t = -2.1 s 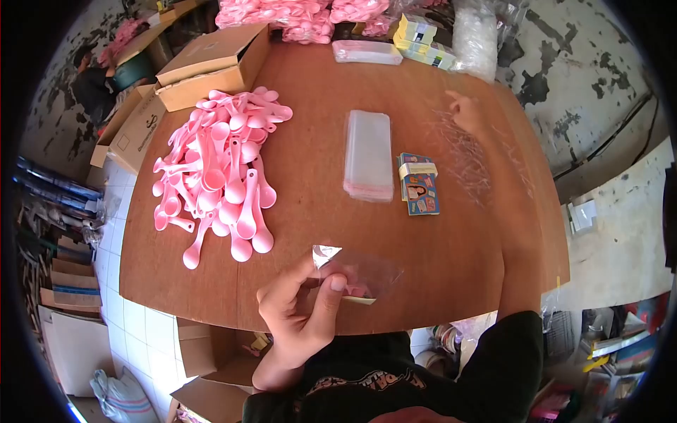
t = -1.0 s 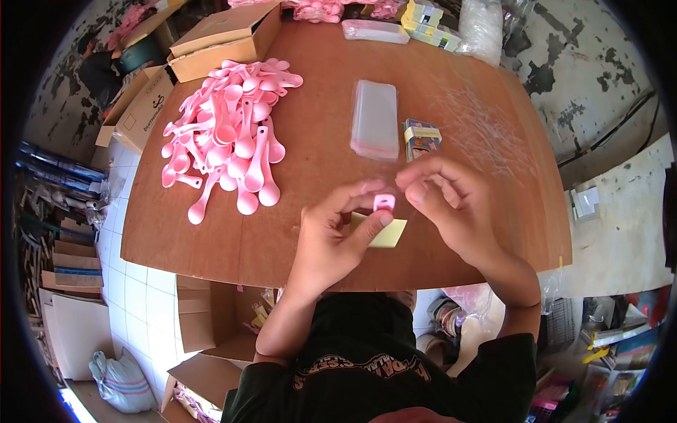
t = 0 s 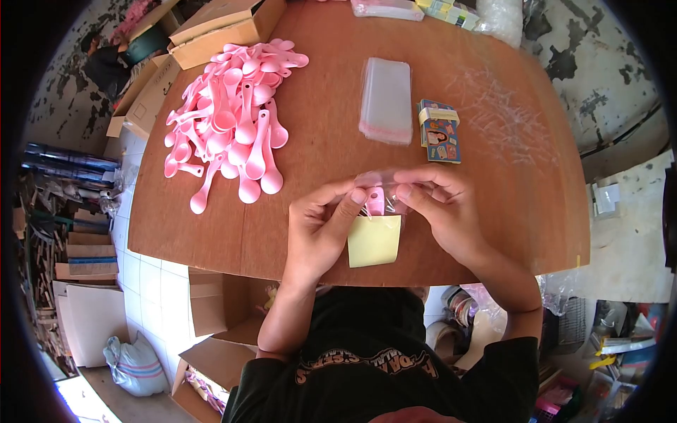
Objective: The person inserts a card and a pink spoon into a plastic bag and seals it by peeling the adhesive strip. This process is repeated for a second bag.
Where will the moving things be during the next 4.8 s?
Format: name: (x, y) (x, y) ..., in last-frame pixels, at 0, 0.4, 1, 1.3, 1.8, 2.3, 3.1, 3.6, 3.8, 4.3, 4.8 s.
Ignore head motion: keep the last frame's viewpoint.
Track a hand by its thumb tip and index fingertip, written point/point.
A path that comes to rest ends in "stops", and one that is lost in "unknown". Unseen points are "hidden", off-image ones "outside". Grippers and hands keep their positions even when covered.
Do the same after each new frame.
clear bag packed with card and pink spoon: (376, 224) (378, 233) (374, 233) (368, 236) (254, 304) hidden hidden hidden hidden hidden hidden
clear plastic bag: (387, 100) (387, 100) (387, 100) (387, 100) (387, 100) (387, 100) (383, 98) (359, 142) (362, 147) (360, 137) (331, 113)
blue printed card with yellow back: (440, 132) (440, 132) (440, 132) (440, 132) (440, 132) (440, 132) (440, 132) (440, 132) (441, 129) (451, 116) (409, 128)
left hand: (361, 194)/(371, 180) (347, 202)/(364, 189) (339, 200)/(360, 200) (365, 229)/(359, 208) (255, 297)/(256, 283) (285, 290)/(281, 281) (201, 270)/(196, 225) (381, 141)/(383, 129) (378, 135)/(378, 120) (368, 127)/(367, 106) (339, 104)/(342, 90)
right hand: (407, 186)/(398, 174) (411, 199)/(401, 198) (412, 202)/(397, 205) (393, 229)/(392, 214) (407, 192)/(400, 181) (399, 128)/(397, 117) (415, 144)/(417, 143) (435, 163)/(439, 146) (452, 161)/(448, 139) (486, 123)/(484, 114) (444, 141)/(436, 128)

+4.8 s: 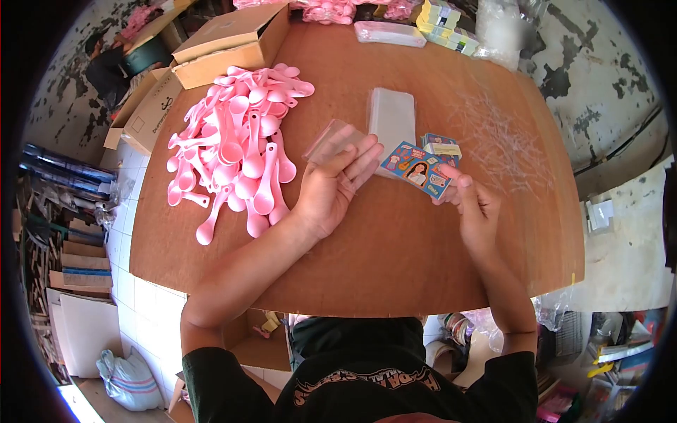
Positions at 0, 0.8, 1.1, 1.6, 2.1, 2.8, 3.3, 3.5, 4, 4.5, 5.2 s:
clear plastic bag: (342, 151) (350, 163) (350, 163) (351, 165) (360, 175) (383, 186) (375, 192) (376, 193) (387, 204) (366, 210) (275, 279)
blue printed card with yellow back: (418, 169) (385, 186) (385, 188) (395, 180) (383, 186) (377, 186) (388, 197) (386, 201) (381, 198) (353, 181) (251, 263)
left hand: (352, 145)/(353, 129) (366, 157)/(373, 143) (369, 159)/(374, 143) (364, 158)/(388, 155) (373, 165)/(392, 166) (402, 201)/(412, 194) (375, 172)/(390, 156) (383, 179)/(395, 162) (404, 201)/(415, 179) (363, 177)/(379, 156) (242, 251)/(259, 227)
right hand: (451, 182)/(444, 169) (409, 214)/(404, 198) (410, 214)/(405, 201) (416, 210)/(413, 196) (412, 211)/(407, 199) (412, 212)/(426, 180) (417, 211)/(418, 186) (409, 214)/(402, 200) (404, 219)/(410, 219) (408, 247)/(405, 241) (318, 186)/(306, 180)

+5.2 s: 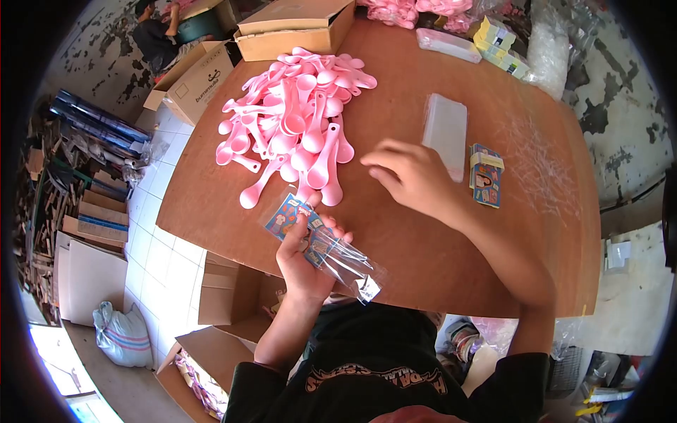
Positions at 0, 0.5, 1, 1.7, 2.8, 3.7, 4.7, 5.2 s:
clear plastic bag: (323, 249) (322, 242) (329, 240) (379, 220) (463, 182) (460, 269) (398, 232) (425, 210)
blue printed card with yellow back: (300, 229) (300, 226) (308, 221) (357, 201) (461, 195) (440, 292) (396, 266) (412, 237)
pink plastic spoon: (324, 159) (323, 160) (377, 151) (426, 272) (455, 180) hidden (391, 240) (420, 204)
left hand: (296, 215)/(315, 196) (302, 213)/(320, 193) (299, 202)/(321, 184) (335, 175)/(361, 173) (425, 231)/(418, 172) (453, 255)/(473, 239) (377, 226)/(380, 190) (418, 194)/(419, 188)
right hand: (380, 169)/(370, 161) (345, 135)/(332, 134) (404, 154)/(399, 143) (453, 301)/(452, 309) (490, 172)/(486, 164) (490, 228)/(494, 226) (507, 115)/(501, 108) (492, 139)/(484, 130)

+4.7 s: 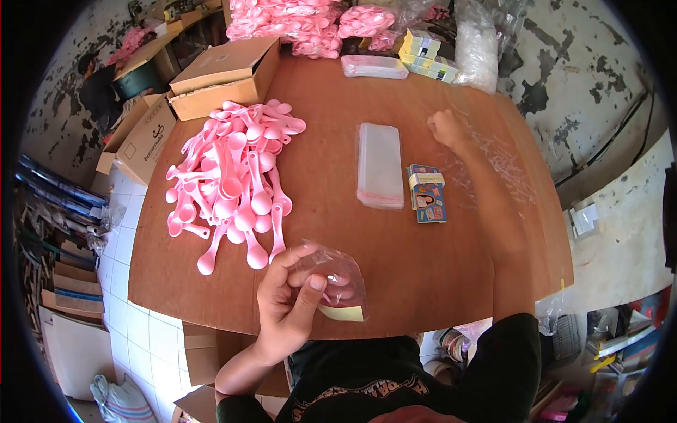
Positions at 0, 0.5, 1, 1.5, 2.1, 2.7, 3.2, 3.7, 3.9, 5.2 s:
clear plastic bag: (336, 281) (358, 254) (394, 256) (393, 254) (386, 262) (385, 260) (376, 251) hidden hidden hidden
blue printed card with yellow back: (342, 312) (352, 281) (393, 273) (392, 270) (385, 270) (385, 270) (374, 261) hidden hidden hidden
pink plastic spoon: (336, 286) (355, 248) (371, 243) (384, 239) (377, 240) (378, 235) hidden hidden hidden hidden
clear plastic bag: (380, 166) (380, 166) (380, 166) (380, 166) (380, 166) (380, 166) (380, 166) (380, 166) (380, 166) (365, 218)
left hand: (315, 280)/(311, 246) (348, 242)/(349, 234) (389, 244)/(396, 231) (376, 233)/(386, 224) (364, 235)/(376, 233) (380, 245)/(378, 233) (359, 256)/(349, 223) (241, 339)/(226, 329) (271, 332)/(260, 327) (381, 223)/(389, 230)
right hand: (440, 125)/(432, 120) (417, 164)/(410, 155) (415, 235)/(409, 228) (417, 234)/(412, 225) (413, 241)/(401, 239) (404, 248)/(400, 237) (417, 248)/(422, 207) (418, 244)/(425, 213) (416, 240)/(417, 218) (396, 261)/(402, 256)

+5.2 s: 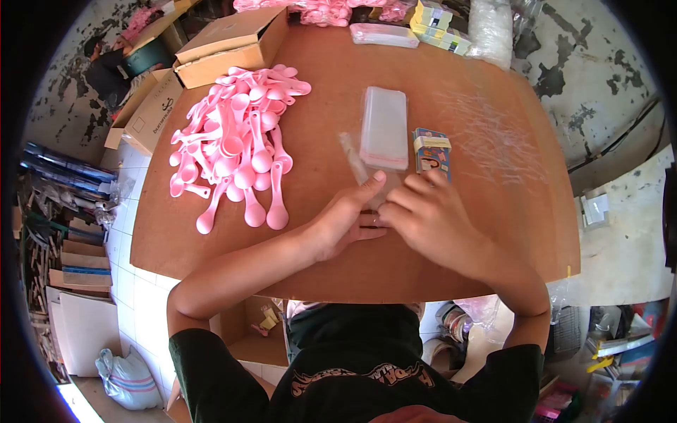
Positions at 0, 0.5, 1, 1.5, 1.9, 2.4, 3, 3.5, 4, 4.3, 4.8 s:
clear plastic bag: (368, 180) (366, 170) (368, 170) (351, 172) (327, 185) (339, 205) (362, 227) (365, 247) (366, 243) (372, 245) (363, 248)
blue printed card with yellow back: (433, 153) (432, 157) (443, 171) (432, 212) (402, 217) (376, 238) (363, 229) (360, 238) (357, 234) (361, 235) (347, 236)
left hand: (380, 181)/(390, 190) (374, 172)/(380, 167) (380, 183)/(377, 161) (372, 176)/(367, 156) (336, 178)/(325, 160) (349, 196)/(342, 173) (376, 230)/(384, 216) (360, 224)/(370, 204) (382, 243)/(391, 222) (370, 237)/(379, 212) (351, 235)/(362, 211)
right hand: (395, 222)/(401, 216) (443, 185)/(441, 174) (468, 186)/(467, 177) (450, 237)/(453, 226) (421, 247)/(424, 234) (397, 266)/(399, 253) (392, 263)/(406, 231) (389, 264)/(403, 241) (383, 262)/(395, 243) (386, 265)/(399, 240) (369, 273)/(388, 244)

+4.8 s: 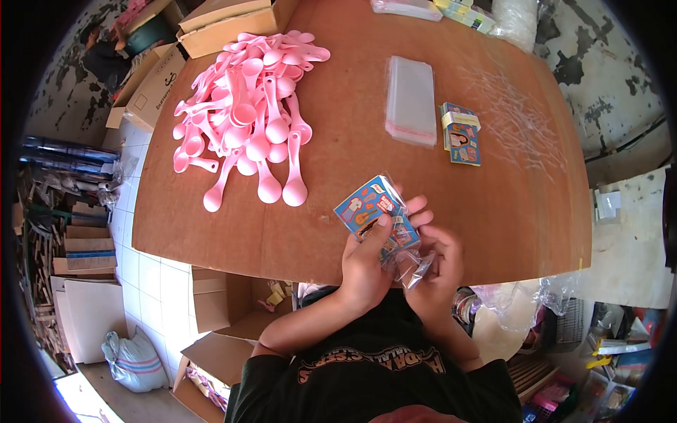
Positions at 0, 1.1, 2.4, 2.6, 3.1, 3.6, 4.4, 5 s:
clear plastic bag: (385, 227) (268, 214) (306, 211) (318, 217) (359, 236) (444, 174) (445, 260) (465, 253)
blue printed card with yellow back: (376, 216) (233, 202) (264, 197) (282, 200) (323, 206) (437, 180) (426, 293) (440, 286)
pink plastic spoon: (295, 170) (322, 171) (409, 240) (405, 250) (379, 244) (459, 177) (430, 266) (440, 267)
left hand: (385, 216)/(395, 189) (225, 193)/(234, 173) (233, 173)/(252, 164) (251, 173)/(272, 166) (304, 181)/(330, 172) (323, 213)/(298, 161) (431, 230)/(442, 210) (439, 255)/(456, 234)
right hand: (399, 258)/(421, 226) (335, 160)/(332, 155) (443, 264)/(443, 266) (443, 274)/(438, 284) (427, 262)/(427, 270) (519, 180)/(509, 164) (469, 230)/(473, 219) (515, 191)/(521, 197)

